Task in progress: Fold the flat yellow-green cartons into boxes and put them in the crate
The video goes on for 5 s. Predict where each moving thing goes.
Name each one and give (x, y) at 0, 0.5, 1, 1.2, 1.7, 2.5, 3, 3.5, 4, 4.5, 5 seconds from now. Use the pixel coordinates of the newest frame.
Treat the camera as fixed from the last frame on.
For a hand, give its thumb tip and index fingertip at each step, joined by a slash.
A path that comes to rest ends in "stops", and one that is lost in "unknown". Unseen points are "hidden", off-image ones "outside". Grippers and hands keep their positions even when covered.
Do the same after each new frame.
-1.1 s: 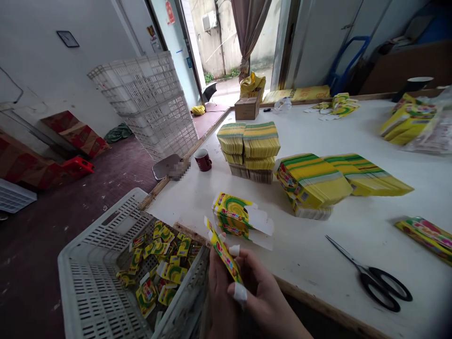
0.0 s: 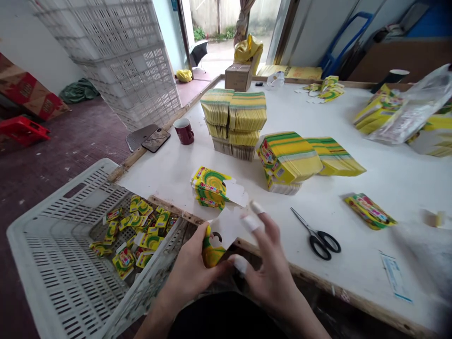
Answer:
yellow-green carton: (218, 241) (225, 251) (214, 240) (213, 244) (101, 214) hidden hidden hidden hidden hidden hidden
yellow-green carton: (213, 182) (213, 182) (213, 182) (213, 182) (211, 182) (174, 228) (199, 235) (225, 239) (218, 232) (213, 233) (193, 225)
left hand: (229, 262)/(220, 224) (226, 262)/(224, 237) (211, 254)/(210, 226) (214, 256)/(213, 228) (135, 224)/(159, 213) (151, 229)/(179, 218) (152, 232)/(177, 206) (223, 254)/(217, 221) (209, 245)/(207, 217) (208, 246)/(207, 224) (192, 234)/(178, 218)
right hand: (235, 250)/(239, 221) (223, 248)/(213, 226) (227, 246)/(216, 228) (226, 253)/(218, 242) (225, 201)/(225, 185) (193, 257)/(195, 226) (224, 237)/(209, 238) (224, 231)/(229, 209) (225, 235)/(219, 214) (219, 248)/(214, 231) (210, 215)/(215, 189)

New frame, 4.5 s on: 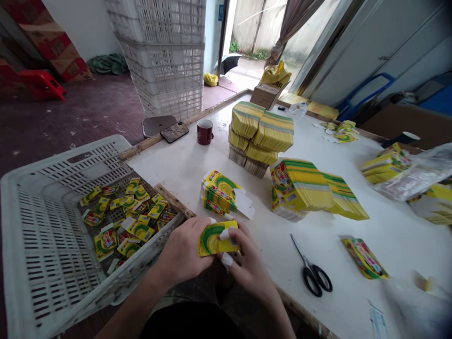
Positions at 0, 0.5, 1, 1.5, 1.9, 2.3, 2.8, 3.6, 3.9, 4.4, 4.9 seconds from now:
yellow-green carton: (218, 238) (199, 225) hidden hidden hidden hidden hidden hidden hidden hidden hidden
yellow-green carton: (222, 186) (222, 186) (224, 185) (190, 222) (208, 226) (210, 240) (225, 239) (222, 251) (218, 246) stops
left hand: (210, 250)/(214, 228) (197, 233)/(188, 214) (186, 217)/(167, 200) (179, 211)/(196, 205) unknown
right hand: (222, 255)/(222, 237) (221, 220)/(231, 196) (235, 206)/(238, 188) (205, 248)/(210, 223) (208, 245)/(212, 228) (230, 244)/(217, 241) (239, 237)/(237, 218) (218, 250)/(216, 222) (225, 248)/(218, 224) (221, 254)/(216, 245) (221, 259)/(217, 244)

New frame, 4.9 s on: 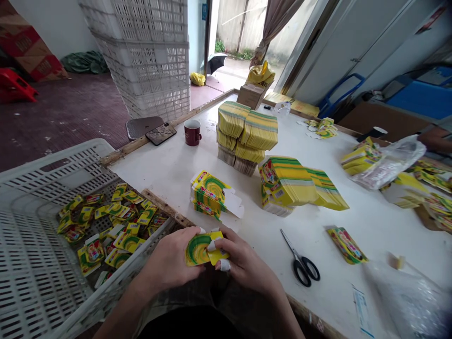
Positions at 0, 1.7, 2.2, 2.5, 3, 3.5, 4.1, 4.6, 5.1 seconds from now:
yellow-green carton: (211, 187) (174, 236) (195, 248) (212, 250) (218, 252) (205, 249) (204, 244) (211, 240) (145, 207)
left hand: (203, 260)/(204, 234) (156, 242)/(179, 223) (186, 271)/(188, 213) (213, 267)/(212, 232) (213, 262)/(214, 239) (207, 259)/(206, 236) (202, 257)/(201, 232) (208, 249)/(205, 228) (159, 216)/(130, 199)
right hand: (212, 262)/(207, 247) (184, 263)/(188, 243) (216, 252)/(203, 256) (226, 240)/(246, 214) (217, 243)/(237, 218) (212, 256)/(199, 239) (214, 252)/(208, 245) (224, 240)/(223, 218) (225, 211)/(228, 198)

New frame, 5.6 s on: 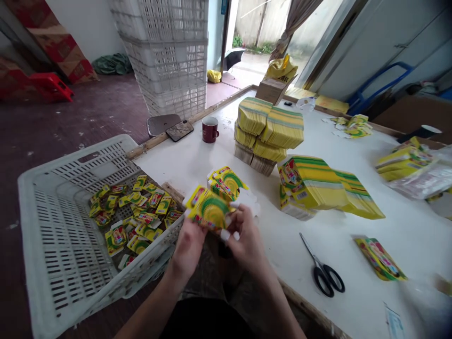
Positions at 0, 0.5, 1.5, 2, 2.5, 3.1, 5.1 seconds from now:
yellow-green carton: (210, 209) (217, 230) (235, 248) (224, 241) (230, 237) (216, 226) hidden
yellow-green carton: (227, 182) (227, 182) (227, 182) (227, 182) (227, 182) (227, 182) (212, 228)
left hand: (192, 228)/(204, 207) (206, 225)/(210, 218) (228, 264)/(233, 239) (220, 253)/(220, 228) (225, 252)/(227, 226) (217, 240)/(213, 222) (204, 232)/(210, 215)
right hand: (221, 230)/(228, 206) (226, 243)/(224, 233) (233, 242)/(227, 222) (233, 248)/(230, 224) (234, 252)/(235, 230) (246, 235)/(246, 214) (216, 247)/(219, 229)

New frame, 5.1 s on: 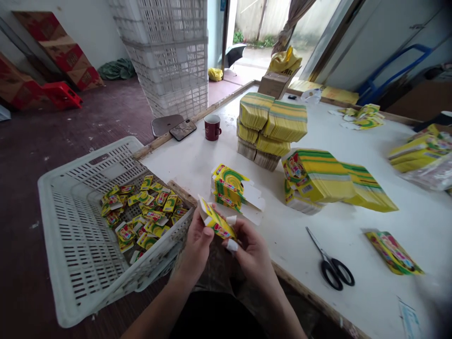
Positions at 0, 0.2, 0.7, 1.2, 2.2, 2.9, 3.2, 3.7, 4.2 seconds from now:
yellow-green carton: (216, 222) (223, 222) (230, 226) (237, 230) (233, 230) (232, 232) (230, 232) hidden hidden
left hand: (209, 225)/(214, 210) (206, 215)/(210, 209) (239, 246)/(232, 215) (242, 247)/(228, 215) (222, 242)/(224, 218) (222, 242)/(227, 220) (221, 242)/(225, 220) (181, 203)/(185, 200) (229, 167)/(223, 158)
right hand: (221, 240)/(223, 223) (245, 232)/(233, 225) (251, 230)/(275, 205) unknown

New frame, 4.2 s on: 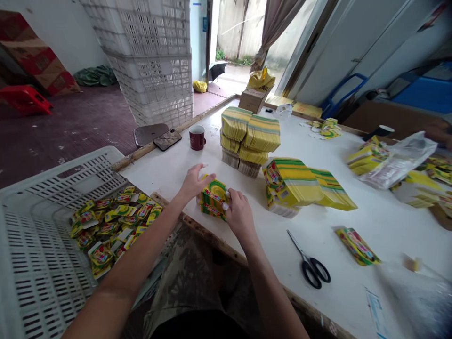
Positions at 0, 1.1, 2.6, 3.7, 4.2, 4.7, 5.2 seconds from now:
yellow-green carton: (215, 192) (229, 206) (206, 244) (216, 244) (213, 245) (203, 230) hidden
left hand: (213, 177)/(208, 168) (220, 219)/(231, 200) (173, 220)/(193, 207) (215, 256)/(219, 226) (208, 258)/(211, 232) (202, 244)/(195, 220) (180, 222)/(185, 213)
right hand: (231, 205)/(226, 192) (241, 219)/(230, 200) (228, 246)/(217, 247) (221, 251)/(215, 226) (222, 256)/(215, 245) (222, 239)/(233, 210) (238, 218)/(238, 199)

